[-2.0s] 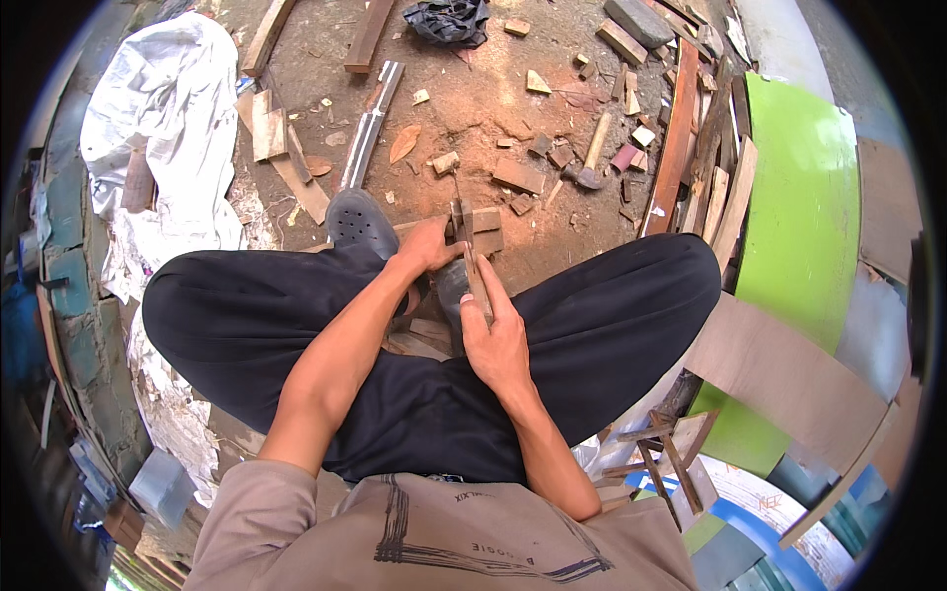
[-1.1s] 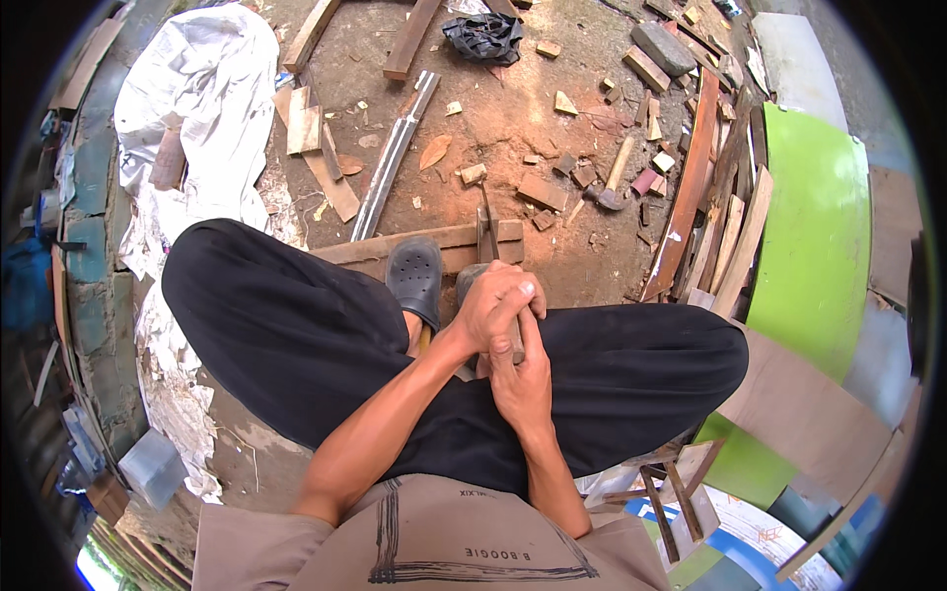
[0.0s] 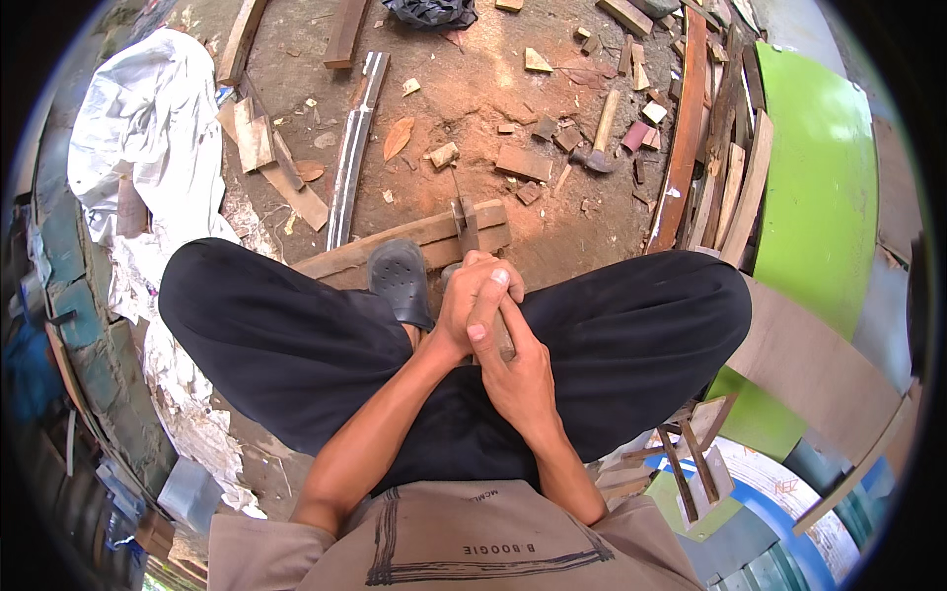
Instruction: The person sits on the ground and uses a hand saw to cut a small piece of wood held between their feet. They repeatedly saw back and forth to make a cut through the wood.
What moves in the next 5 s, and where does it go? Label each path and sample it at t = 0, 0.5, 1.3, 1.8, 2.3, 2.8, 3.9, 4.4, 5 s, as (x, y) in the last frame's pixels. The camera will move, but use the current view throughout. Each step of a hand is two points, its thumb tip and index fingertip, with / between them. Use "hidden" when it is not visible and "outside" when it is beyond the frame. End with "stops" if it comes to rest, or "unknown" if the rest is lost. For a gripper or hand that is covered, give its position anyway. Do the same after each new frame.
hand saw with wooden handle: (475, 254) (477, 256) (475, 263) (482, 302) (478, 265) (479, 252) (468, 251) (500, 248) (545, 258)
short wood piece with metal strip: (465, 233) (465, 233) (471, 233) (469, 231) (466, 228) (466, 228) (466, 238) (472, 260) (473, 220)
left hand: (503, 276)/(510, 298) (470, 233)/(492, 248) (454, 181)/(462, 190) (507, 249)/(509, 248) (524, 297)/(533, 300) (518, 262)/(527, 274) (477, 230)/(454, 196) (490, 235)/(487, 192) (482, 213)/(472, 176)
right hand: (472, 323)/(498, 286) (465, 321)/(499, 278) (477, 316)/(501, 277) (485, 373)/(512, 320) (483, 352)/(498, 306) (479, 325)/(496, 278) (482, 302)/(492, 249) (508, 319)/(526, 262) (550, 344)/(577, 285)

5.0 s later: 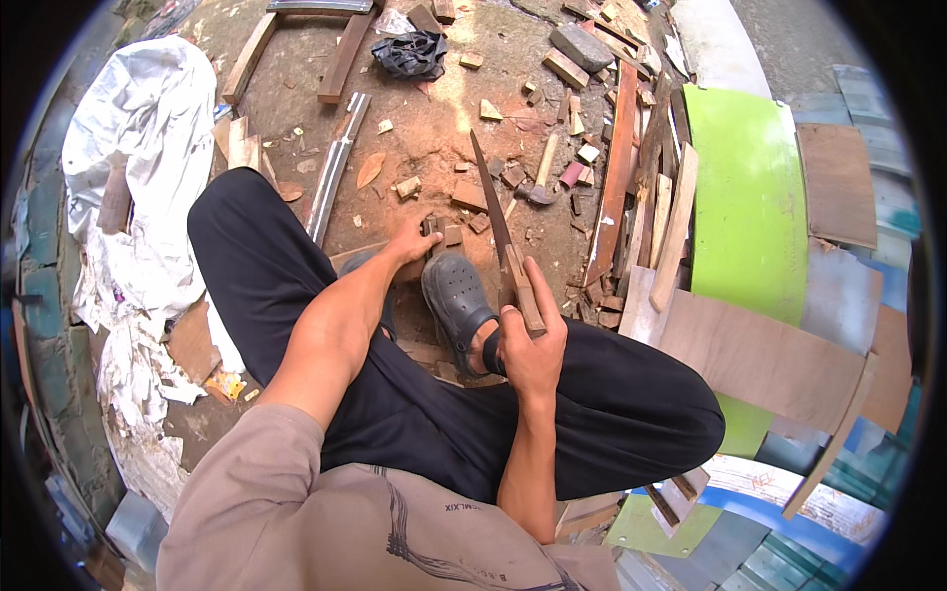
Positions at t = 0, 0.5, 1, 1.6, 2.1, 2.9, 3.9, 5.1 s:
hand saw with wooden handle: (503, 239) (500, 248) (484, 279) (509, 264) (522, 224) (530, 244) (522, 233) (511, 229)
short wood piece with metal strip: (434, 244) (438, 254) (435, 254) (434, 255) (478, 282) (466, 286) (469, 279) (450, 268)
pair of long brown wooden planks: (365, 254) (365, 254) (365, 254) (365, 254) (376, 264) (354, 272) (358, 248) (371, 241)
left hand: (441, 238)/(432, 207) (442, 238)/(433, 209) (437, 246)/(430, 212) (419, 252)/(421, 209) (411, 275)/(414, 229) (372, 285)/(396, 241) (375, 269)/(401, 217) (465, 222)/(443, 197)
right hand: (511, 311)/(530, 262) (501, 327)/(521, 278) (486, 345)/(506, 302) (509, 327)/(525, 289) (485, 246)/(493, 233) (462, 279)/(488, 262) (458, 269)/(482, 250) (490, 257)/(496, 242)

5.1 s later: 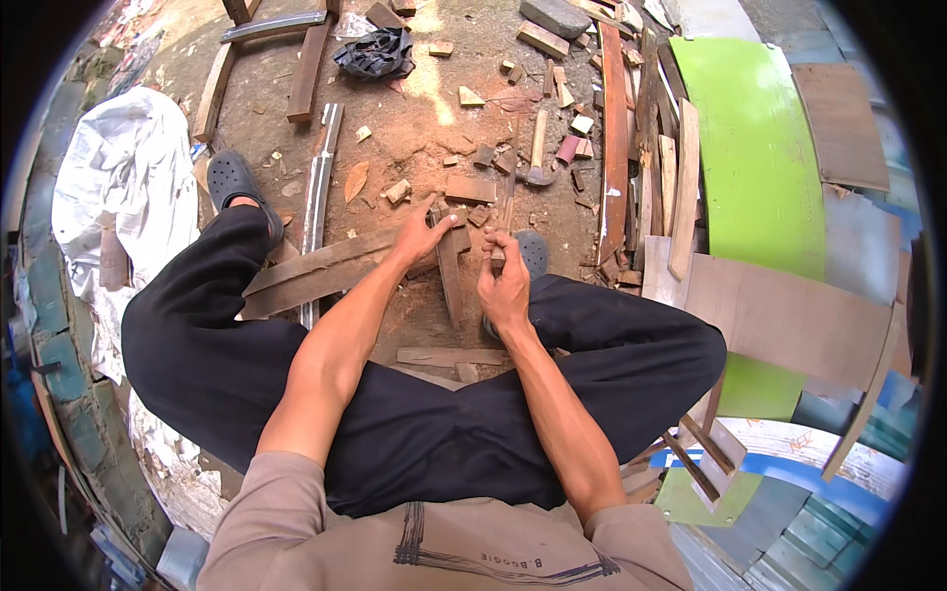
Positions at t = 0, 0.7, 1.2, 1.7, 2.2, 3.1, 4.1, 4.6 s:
hand saw with wooden handle: (505, 222) (533, 226) (499, 279) (506, 300) (491, 296) (457, 254) (451, 205) (451, 197)
short wood piece with metal strip: (448, 270) (446, 250) (448, 244) (450, 246) (448, 234) stops
left hand: (458, 219)/(432, 196) (453, 228)/(437, 200) (441, 233)/(423, 200) (428, 240)/(413, 214) (402, 196)/(394, 195) (511, 270)/(494, 292) (499, 223)/(479, 241) (424, 198)/(420, 187)
right hand: (487, 254)/(490, 238) (530, 313)/(572, 254) (509, 352)/(526, 315) (507, 367)/(524, 324) (499, 367)/(510, 321) (472, 326)/(480, 297) (465, 267)/(467, 248) (462, 253)/(469, 219)

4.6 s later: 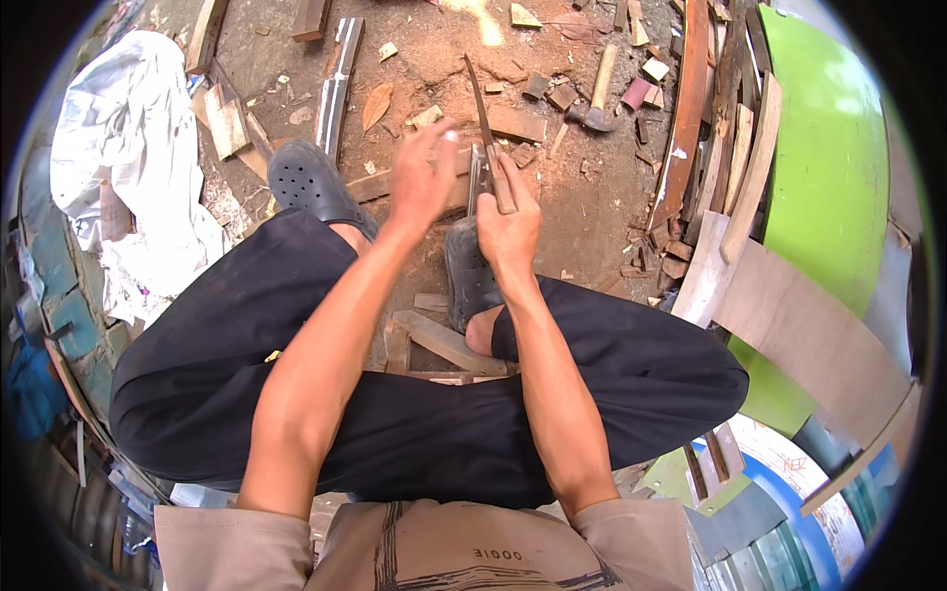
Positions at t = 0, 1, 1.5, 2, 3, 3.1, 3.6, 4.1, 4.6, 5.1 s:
hand saw with wooden handle: (488, 140) (506, 184) (505, 193) (505, 176) (478, 282) (481, 291) (476, 297) (479, 306) (478, 317) (484, 256)
short wood piece with metal strip: (478, 192) (478, 192) (478, 192) (477, 191) (455, 208) (454, 206) (444, 200) (443, 202) (453, 209) (446, 206)
right hand: (495, 211)/(509, 170) (503, 256)/(524, 213) (504, 263)/(525, 219) (513, 232)/(526, 191) (488, 365)/(502, 307) (492, 371)/(506, 313) (487, 366)/(494, 309) (488, 386)/(500, 330) (486, 393)/(500, 334) (498, 338)/(511, 272)

